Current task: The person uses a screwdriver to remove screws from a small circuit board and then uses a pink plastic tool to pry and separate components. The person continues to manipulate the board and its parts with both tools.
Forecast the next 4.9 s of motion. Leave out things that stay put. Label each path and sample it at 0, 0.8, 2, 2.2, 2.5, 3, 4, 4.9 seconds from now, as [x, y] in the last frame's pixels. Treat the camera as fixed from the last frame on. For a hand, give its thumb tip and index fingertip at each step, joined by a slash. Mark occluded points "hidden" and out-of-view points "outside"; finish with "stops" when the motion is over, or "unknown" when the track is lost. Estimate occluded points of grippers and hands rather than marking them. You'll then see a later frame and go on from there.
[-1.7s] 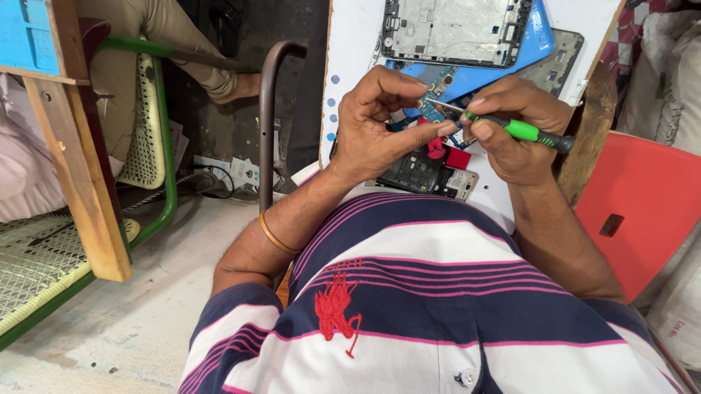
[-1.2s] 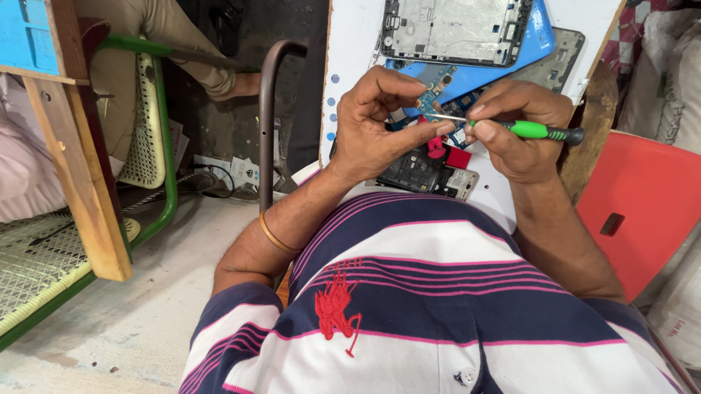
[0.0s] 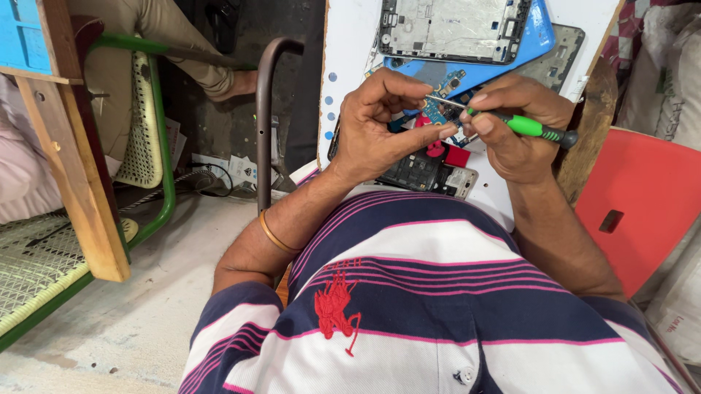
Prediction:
green and black screwdriver: [508, 121] [503, 125] [510, 119] [505, 124] [502, 130] [506, 127] [513, 113] [496, 112]
small blue circuit board: [439, 98] [435, 89] [433, 95] [433, 93] [434, 94] [430, 90] [423, 80] [467, 111]
left hand: [441, 131]/[426, 94] [436, 124]/[427, 83] [439, 129]/[422, 91] [439, 128]/[421, 89] [435, 129]/[422, 88] [433, 124]/[417, 84] [430, 114]/[414, 71] [464, 141]/[454, 108]
right hand: [479, 120]/[481, 103] [472, 123]/[475, 108] [481, 118]/[486, 100] [472, 123]/[478, 106] [469, 128]/[475, 114] [475, 122]/[480, 108] [492, 105]/[491, 92] [471, 115]/[469, 113]

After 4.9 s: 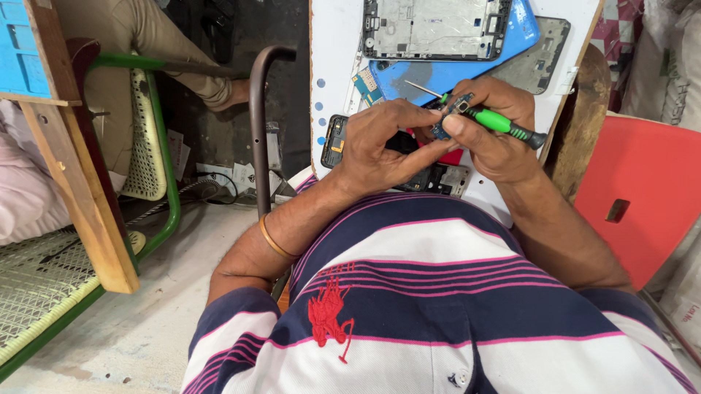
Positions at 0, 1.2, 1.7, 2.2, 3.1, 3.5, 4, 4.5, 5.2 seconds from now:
green and black screwdriver: [480, 115] [469, 74] [439, 38] [432, 92] [442, 106] [432, 122] [415, 90] [424, 95] [443, 95]
small blue circuit board: [451, 115] [306, 49] [324, 46] [379, 32] stops
blue motherboard with metal shields: [368, 86] [368, 86] [368, 86] [368, 86] [368, 86] [338, 100] [287, 50] [335, 55] [342, 53]
blue phone back cover: [458, 66] [458, 66] [394, 43] [409, 41] stops
black and silver phone frame: [434, 24] [434, 24] [398, 20] outside stops
left hand: [449, 146]/[436, 114] [314, 75]/[292, 44] [330, 73]/[303, 32] [379, 44]/[349, 5] [363, 124]/[341, 58] [348, 135]/[317, 57] [213, 59]/outside [267, 50]/[324, 12] [246, 47]/[321, 17]
right hand: [454, 120]/[453, 117] [458, 79]/[450, 54] [424, 66]/[439, 30] [398, 126]/[420, 89] [413, 136]/[424, 97] [404, 139]/[419, 116] [389, 89]/[387, 65] [412, 105]/[402, 70] [420, 84]/[426, 71]

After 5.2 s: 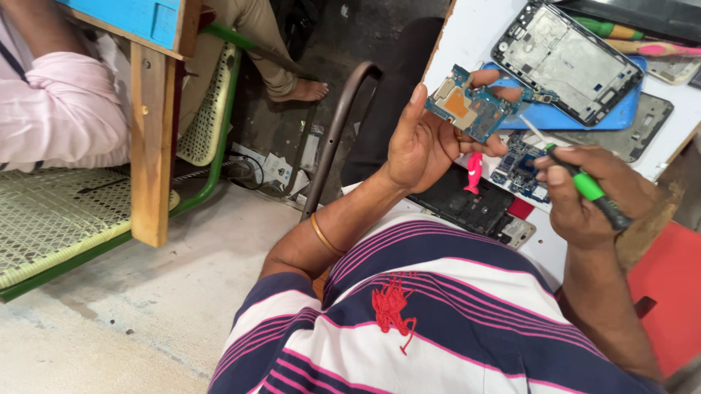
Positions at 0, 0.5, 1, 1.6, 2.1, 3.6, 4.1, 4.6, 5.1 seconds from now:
green and black screwdriver: [575, 175] [574, 184] [554, 191] [552, 197] [542, 202] [576, 198] [575, 206] [572, 198] [602, 186]
blue motherboard with metal shields: [471, 106] [473, 118] [475, 132] [475, 138] [482, 142] [497, 149] [475, 130] [461, 132] [462, 136]
left hand: [418, 85]/[490, 79] [435, 106]/[495, 92] [442, 119]/[502, 107] [435, 129]/[497, 120] [448, 150]/[497, 118] [505, 195]/[488, 130] [504, 179]/[460, 123] [501, 178]/[446, 123] [502, 180]/[444, 129]
right hand: [557, 160]/[563, 150] [562, 184]/[582, 163] [541, 188]/[549, 169] [536, 189]/[548, 177] [526, 197]/[539, 183] [571, 200]/[568, 180] [567, 205]/[564, 187] [561, 197]/[559, 180] [596, 192]/[592, 174]

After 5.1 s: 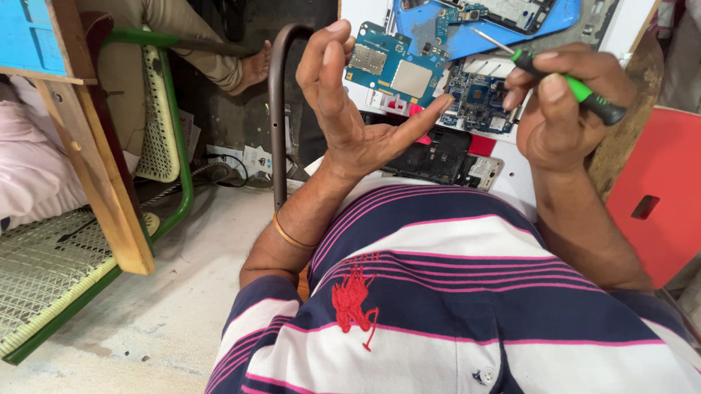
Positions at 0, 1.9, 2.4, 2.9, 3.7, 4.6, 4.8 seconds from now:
green and black screwdriver: [556, 79] [505, 64] [557, 27] [552, 38] [568, 28] [563, 34] [563, 38]
blue motherboard with metal shields: [394, 66] [451, 89] [488, 51] [482, 70] [495, 70] [486, 68] [487, 74]
right hand: [550, 88]/[544, 68] [491, 73]/[484, 70] [541, 38]/[534, 27] [532, 45]/[535, 25] [539, 39]/[548, 22] [545, 45]/[540, 26] [547, 46]/[540, 32]

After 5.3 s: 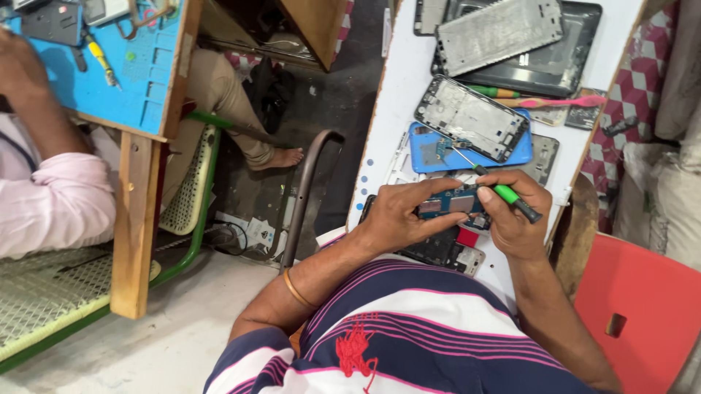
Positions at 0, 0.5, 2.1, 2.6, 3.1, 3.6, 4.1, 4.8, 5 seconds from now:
green and black screwdriver: [498, 187] [496, 187] [506, 183] [516, 178] [501, 174] [500, 175] [503, 172] [507, 165] [506, 165]
blue motherboard with metal shields: [450, 202] [447, 205] [457, 194] [465, 186] [457, 191] [454, 186] [456, 184] [459, 176] [458, 174]
left hand: [460, 219]/[457, 180] [458, 223]/[457, 183] outside [468, 221]/[469, 147] [457, 210]/[455, 166] [455, 203]/[454, 162] [457, 200]/[455, 160] [459, 198]/[449, 153] [456, 196]/[445, 154]
right hand: [483, 191]/[483, 182] [486, 194]/[484, 180] [494, 185]/[495, 173] [500, 177]/[502, 167] [491, 182]/[490, 167] [489, 180]/[487, 167] [490, 174]/[489, 164] [493, 170]/[493, 159] [492, 167]/[491, 156]

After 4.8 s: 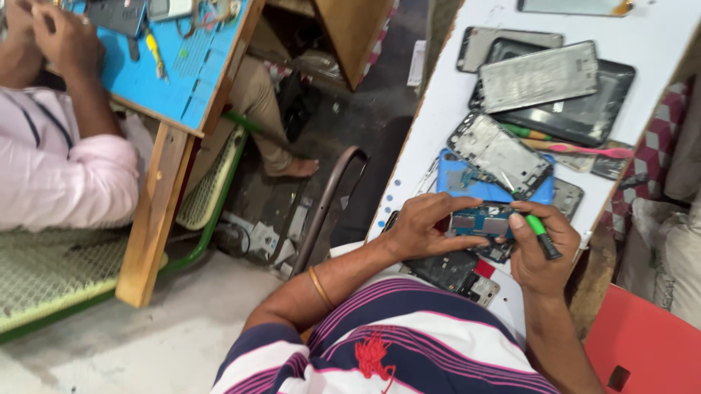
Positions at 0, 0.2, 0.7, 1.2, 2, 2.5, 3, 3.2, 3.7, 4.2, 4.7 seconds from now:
green and black screwdriver: [530, 217] [528, 217] [520, 224] [518, 223] [505, 226] [502, 224] [504, 229] [507, 229] [513, 225] [521, 227] [523, 231]
blue motherboard with metal shields: [482, 221] [481, 219] [475, 219] [472, 226] [466, 232] [467, 236] [469, 238] [471, 238] [473, 227] stops
left hand: [480, 243]/[477, 199] [478, 241]/[472, 199] [469, 241]/[461, 195] [467, 248]/[461, 204] [461, 259]/[455, 213] [462, 261]/[456, 216] [464, 262]/[458, 218] [465, 261]/[460, 216] [471, 258]/[471, 211] [481, 233]/[489, 217] [483, 239]/[488, 226]
right hand: [516, 220]/[516, 209] [515, 217]/[514, 206] [504, 229]/[507, 205] [489, 251]/[503, 210] [477, 267]/[490, 214] [472, 261]/[486, 215] [473, 261]/[487, 220] [473, 262]/[487, 220] [497, 231]/[496, 213] [499, 231]/[507, 223] [502, 235]/[509, 223]

